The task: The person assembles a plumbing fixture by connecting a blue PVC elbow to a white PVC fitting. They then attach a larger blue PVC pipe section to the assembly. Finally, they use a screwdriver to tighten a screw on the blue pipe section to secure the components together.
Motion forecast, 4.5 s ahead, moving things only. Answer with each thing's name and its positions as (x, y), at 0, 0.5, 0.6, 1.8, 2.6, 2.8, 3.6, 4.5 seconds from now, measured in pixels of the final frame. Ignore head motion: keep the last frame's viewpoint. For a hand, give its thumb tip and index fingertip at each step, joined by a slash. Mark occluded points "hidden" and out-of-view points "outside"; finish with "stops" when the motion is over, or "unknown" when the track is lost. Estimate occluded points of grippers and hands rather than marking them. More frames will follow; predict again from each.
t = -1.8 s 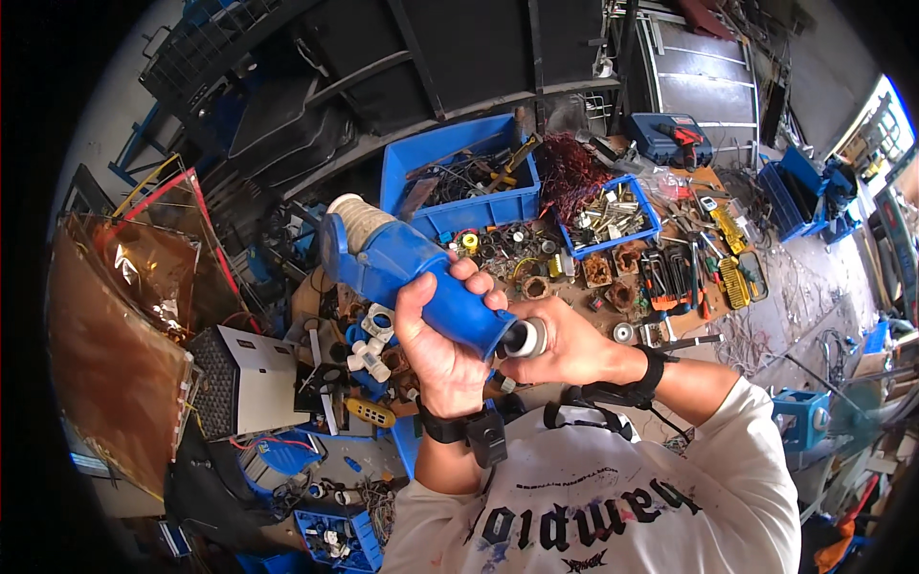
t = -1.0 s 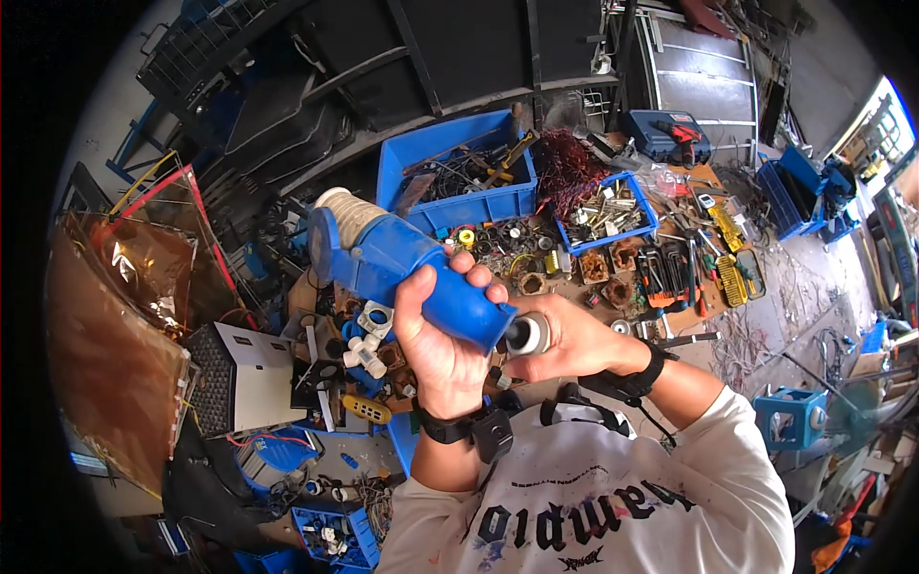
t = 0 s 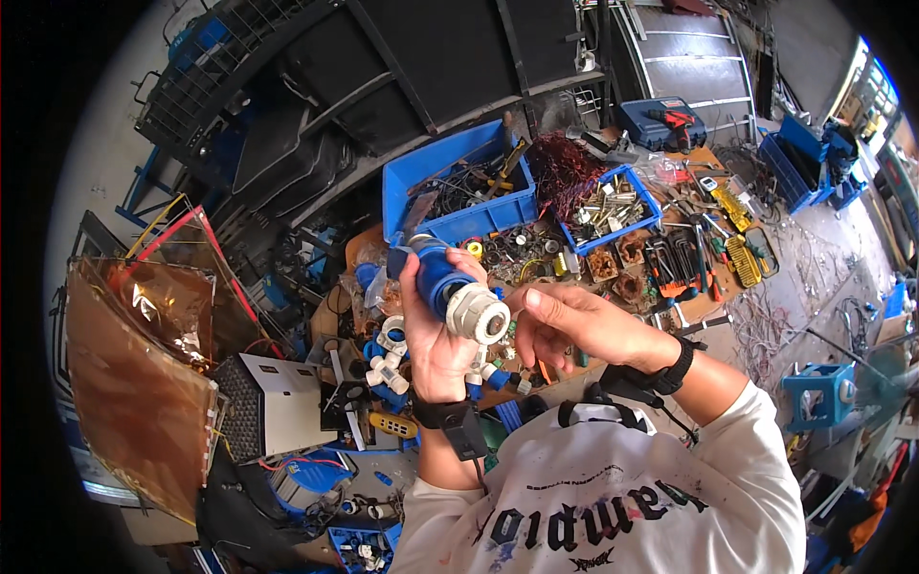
blue industrial socket connector: (434, 273) (397, 266) (389, 265) (412, 291) (419, 282) (423, 285) (383, 294) (386, 298)
white cable gland nut: (478, 314) (510, 313) (508, 310) (471, 322) (494, 314) (496, 313) (520, 333) (535, 354)
left hand: (406, 256)/(450, 250) (417, 255)/(432, 250) (417, 255)/(428, 249) (384, 268)/(428, 273) (396, 266)/(445, 264) (416, 274)/(472, 272) (480, 306)/(455, 280) (479, 335)/(464, 294)
right hand: (530, 289)/(507, 331) (501, 350)/(514, 294) (496, 351)/(510, 295) (473, 355)/(493, 326) (490, 343)/(497, 317) (492, 334)/(490, 292) (498, 347)/(502, 308) (512, 385)/(507, 340)

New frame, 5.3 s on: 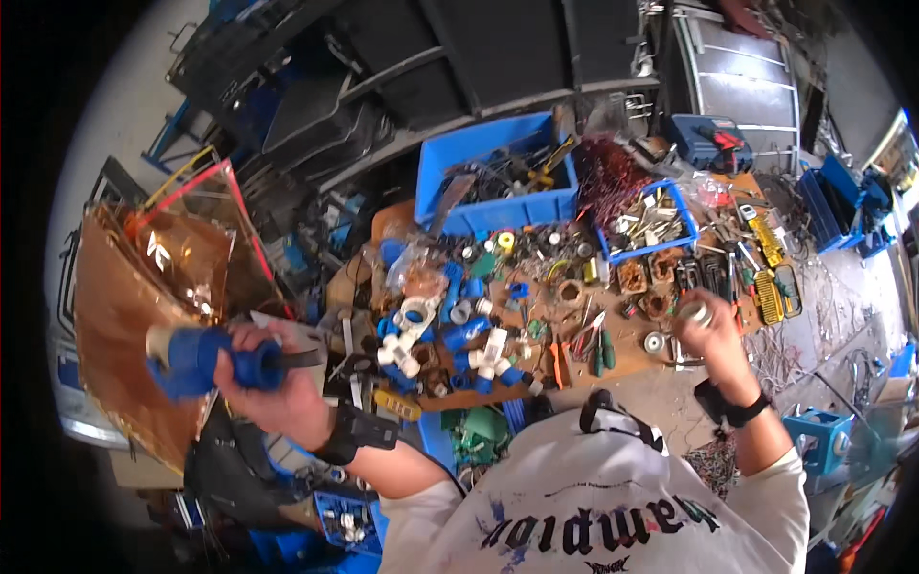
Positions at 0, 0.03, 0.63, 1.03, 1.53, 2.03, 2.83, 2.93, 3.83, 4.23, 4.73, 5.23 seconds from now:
blue industrial socket connector: (204, 360) (209, 354) (388, 311) (398, 330) (405, 327) (458, 315) (568, 350) (580, 350) (656, 378) (704, 372) (734, 345) (735, 355)
white cable gland nut: (698, 314) (693, 307) (624, 335) (591, 329) hidden hidden hidden hidden hidden hidden hidden hidden
left hand: (235, 342)/(244, 322) (232, 352)/(240, 330) (372, 302)/(400, 296) (384, 320)/(407, 321) (402, 324)/(423, 325) (473, 323)/(500, 324) (557, 345)/(607, 338) (567, 341)/(618, 336) (635, 353)/(678, 347) (701, 415)/(723, 383) (642, 409)/(615, 336) (668, 414)/(661, 346)
right hand: (657, 341)/(660, 326) (671, 321)/(674, 308) (627, 331)/(615, 325) (604, 328)/(593, 323) (589, 361)/(581, 356) (566, 378)/(556, 367) (652, 418)/(654, 378) (659, 412)/(672, 366) (719, 400)/(714, 383) (792, 319)/(784, 298) (838, 286)/(828, 258) (846, 275)/(827, 238)

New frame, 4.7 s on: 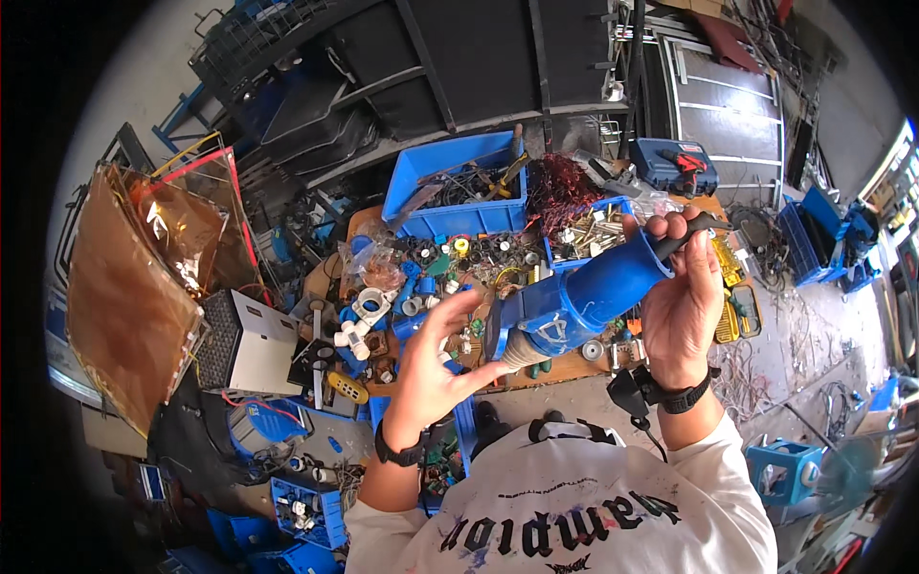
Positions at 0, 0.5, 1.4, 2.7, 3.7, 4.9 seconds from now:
blue industrial socket connector: (577, 298) (580, 309) (571, 301) (570, 291) (571, 309) (563, 314)
left hand: (507, 368)/(474, 293) (523, 369)/(504, 297) (535, 358)/(467, 299) (533, 330)/(508, 278) (545, 333)/(528, 295) (541, 337)/(525, 297)
right hand: (706, 237)/(689, 210) (720, 227)/(695, 195) (707, 223)/(687, 206) (636, 237)/(627, 231) (621, 275)/(643, 246) (599, 292)/(627, 251)

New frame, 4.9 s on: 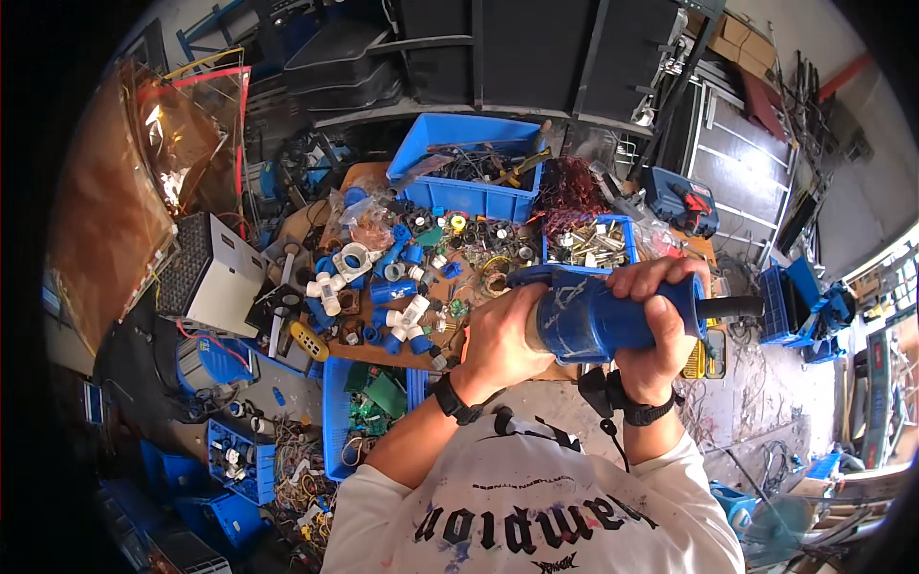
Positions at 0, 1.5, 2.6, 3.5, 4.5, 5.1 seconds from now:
blue industrial socket connector: (592, 316) (597, 279) (600, 315) (626, 319) (634, 327) (647, 326)
left hand: (550, 333)/(549, 290) (571, 320)/(556, 278) (569, 340)/(561, 288) (547, 319)/(556, 281) (548, 327)/(573, 302) (577, 388)/(565, 354)
right hand: (652, 303)/(677, 271) (665, 214)/(653, 219) (703, 301)/(695, 268) (754, 327)/(717, 295) (767, 350)/(740, 315) (762, 313)/(735, 294)

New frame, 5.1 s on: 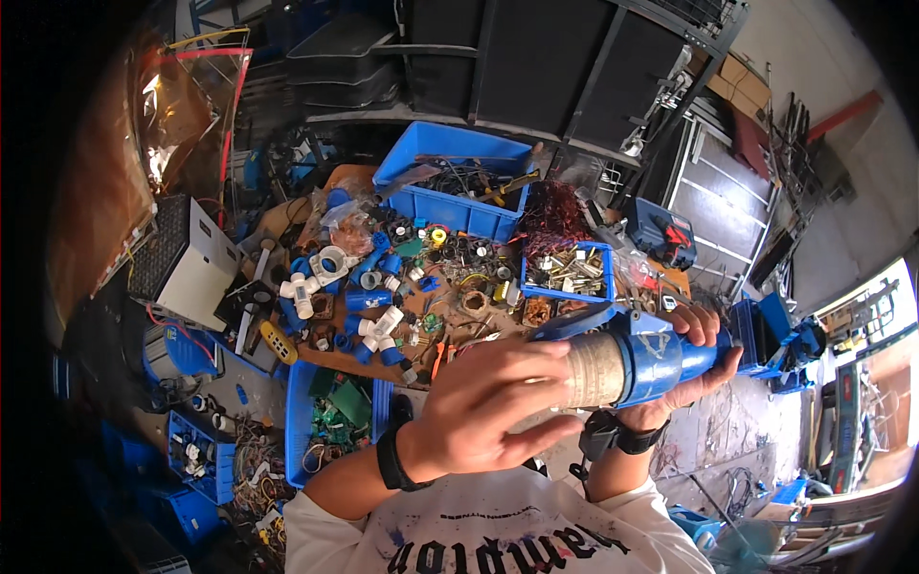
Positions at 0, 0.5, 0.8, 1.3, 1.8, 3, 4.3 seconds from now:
blue industrial socket connector: (639, 360) (623, 369) (610, 381) (572, 387) (579, 384) (623, 364) (624, 364)
left hand: (572, 417)/(566, 386) (554, 358)/(567, 302) (562, 322)/(563, 269) (577, 323)/(576, 302) (583, 317)/(586, 310) (577, 309)/(568, 292) (564, 326)/(543, 278)
right hand: (745, 352)/(721, 333) (747, 360)/(716, 338) (737, 380)/(699, 349) (687, 413)/(652, 365) (671, 395)/(635, 352) (733, 338)/(696, 319) (743, 353)/(711, 327)

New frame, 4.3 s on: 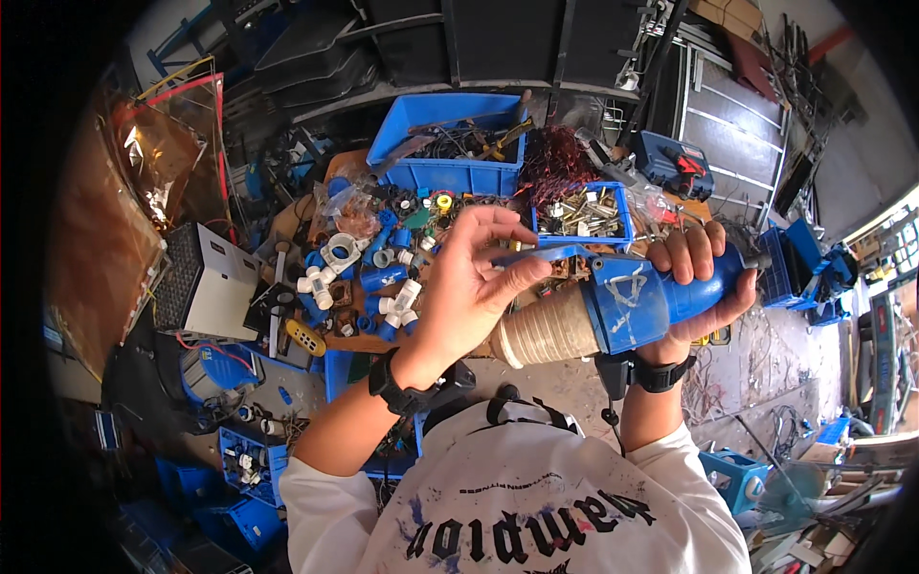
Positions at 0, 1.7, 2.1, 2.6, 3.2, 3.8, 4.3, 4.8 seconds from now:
blue industrial socket connector: (625, 303) (608, 277) (607, 285) (599, 295) (592, 306) (586, 292) (585, 267) (585, 265)
left hand: (547, 269)/(520, 220) (548, 295)/(554, 244) (548, 302)/(556, 252) (543, 310)/(547, 261) (560, 331)/(558, 278) (575, 320)/(547, 269) (576, 299)/(547, 245) (549, 296)/(534, 246)
right hand: (764, 279)/(722, 251) (714, 248)/(700, 237) (715, 262)/(704, 246) (711, 284)/(701, 253) (698, 312)/(698, 263) (665, 244)/(664, 231) (657, 212)/(657, 204) (642, 219)/(643, 208)

